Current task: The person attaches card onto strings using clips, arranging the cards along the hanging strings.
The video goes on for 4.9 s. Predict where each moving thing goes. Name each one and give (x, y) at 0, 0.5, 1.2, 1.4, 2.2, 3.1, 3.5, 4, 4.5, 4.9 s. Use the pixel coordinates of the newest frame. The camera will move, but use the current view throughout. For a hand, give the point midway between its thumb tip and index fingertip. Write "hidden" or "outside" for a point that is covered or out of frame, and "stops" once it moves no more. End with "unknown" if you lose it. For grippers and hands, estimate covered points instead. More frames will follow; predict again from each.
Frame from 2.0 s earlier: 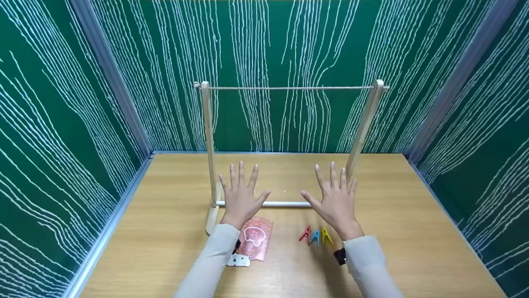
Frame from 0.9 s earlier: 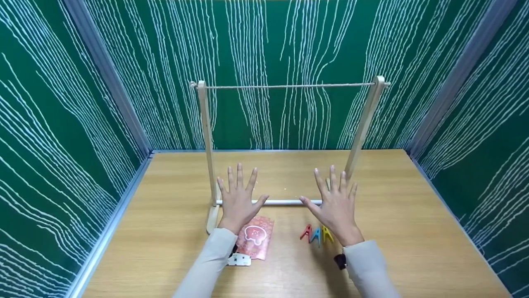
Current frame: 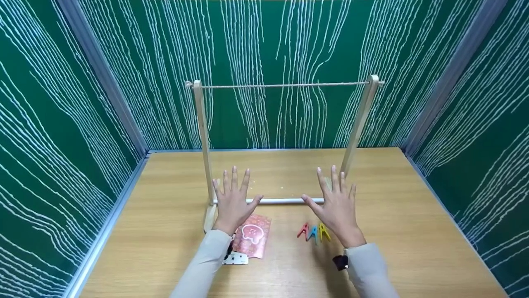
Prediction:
yellow clothespin: (323, 231) (323, 231) (323, 231) (323, 231) (323, 231) (323, 231) (323, 231) (324, 230) (328, 227) (332, 222)
left hand: (267, 181) (259, 187) (256, 211) (255, 218) (257, 226) (259, 227) (258, 226) (258, 226) (258, 224) (259, 216)
right hand: (321, 182) (338, 185) (339, 213) (338, 220) (334, 235) (333, 236) (333, 236) (335, 235) (342, 229) (349, 219)

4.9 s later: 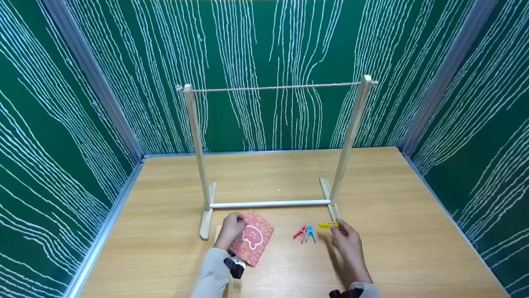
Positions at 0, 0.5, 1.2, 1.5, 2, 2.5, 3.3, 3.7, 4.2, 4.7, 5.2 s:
red bear card: (252, 238) (265, 218) (281, 188) (287, 176) (296, 157) (305, 141) (314, 125) (315, 121) (318, 116) stops
yellow clothespin: (328, 224) (329, 213) (330, 174) (330, 159) (331, 134) (339, 108) (340, 84) (341, 79) (338, 79) (336, 85) (334, 89)
left hand: (256, 220) (266, 202) (278, 173) (284, 163) (292, 144) (300, 128) (308, 112) (309, 108) (312, 103) stops
right hand: (346, 221) (347, 205) (348, 167) (347, 152) (349, 127) (358, 101) (360, 76) (358, 71) (355, 69) (352, 73) (350, 76)

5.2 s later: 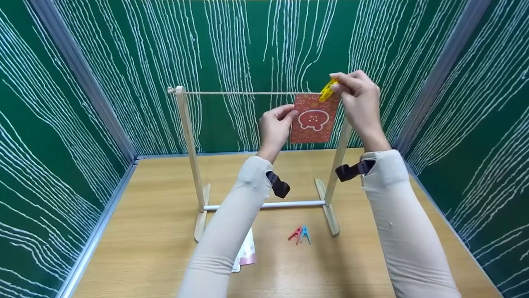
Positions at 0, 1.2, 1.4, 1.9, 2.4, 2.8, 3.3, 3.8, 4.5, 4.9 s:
left hand: (307, 106) (306, 109) (305, 107) (298, 105) (283, 113) (269, 125) (256, 144) (242, 171) (233, 204) (228, 216)
right hand: (345, 79) (338, 84) (339, 82) (341, 80) (349, 87) (349, 106) (340, 139) (337, 166) (327, 200) (326, 216)

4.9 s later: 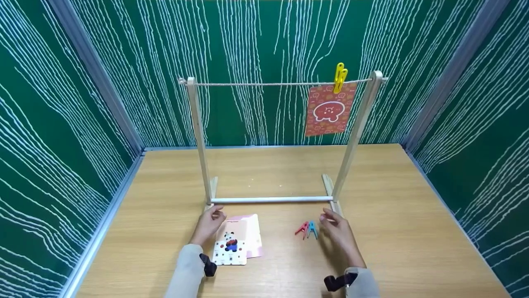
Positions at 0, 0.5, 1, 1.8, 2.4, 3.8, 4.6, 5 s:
left hand: (235, 209) (234, 215) (236, 223) (237, 225) stops
right hand: (334, 212) (330, 224) (320, 228) (318, 230) (317, 229) (320, 229) stops

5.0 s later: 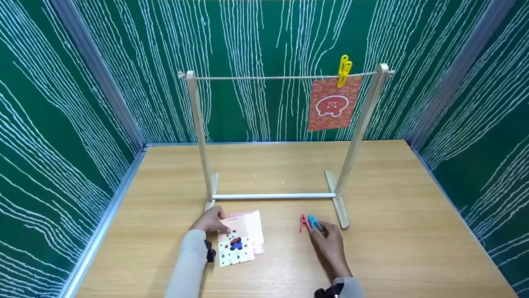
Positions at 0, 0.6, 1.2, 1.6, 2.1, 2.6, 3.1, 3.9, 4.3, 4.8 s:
polka-dot panda card: (236, 239) (233, 238) (228, 235) (234, 228) (249, 207) (261, 182) (273, 158) (283, 129) (285, 118) (287, 108)
blue clothespin: (314, 223) (316, 223) (317, 222) (319, 218) (316, 206) (315, 185) (316, 166) (315, 134) (312, 122) (311, 104)
left hand: (237, 224) (236, 220) (232, 212) (236, 203) (246, 185) (258, 163) (269, 140) (277, 111) (278, 98) (279, 87)
right hand: (324, 225) (329, 223) (334, 218) (335, 210) (331, 197) (329, 178) (331, 158) (331, 124) (328, 112) (328, 93)

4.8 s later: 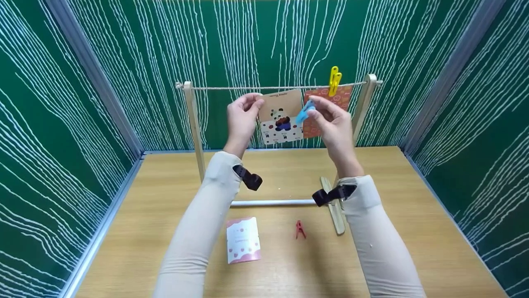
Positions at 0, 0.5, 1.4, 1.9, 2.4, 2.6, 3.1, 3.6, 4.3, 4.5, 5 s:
blue clothespin: (304, 113) (303, 96) (298, 81) (292, 85) (288, 88) (288, 88) (287, 90) (287, 91) (287, 85) stops
left hand: (274, 97) (274, 92) (276, 91) (276, 91) (276, 93) (277, 93) (277, 97) (274, 98) (263, 107) (259, 114) (251, 138)
right hand: (321, 102) (321, 86) (317, 71) (306, 76) (301, 77) (301, 77) (299, 82) (299, 83) (310, 88) (316, 95) (313, 134)

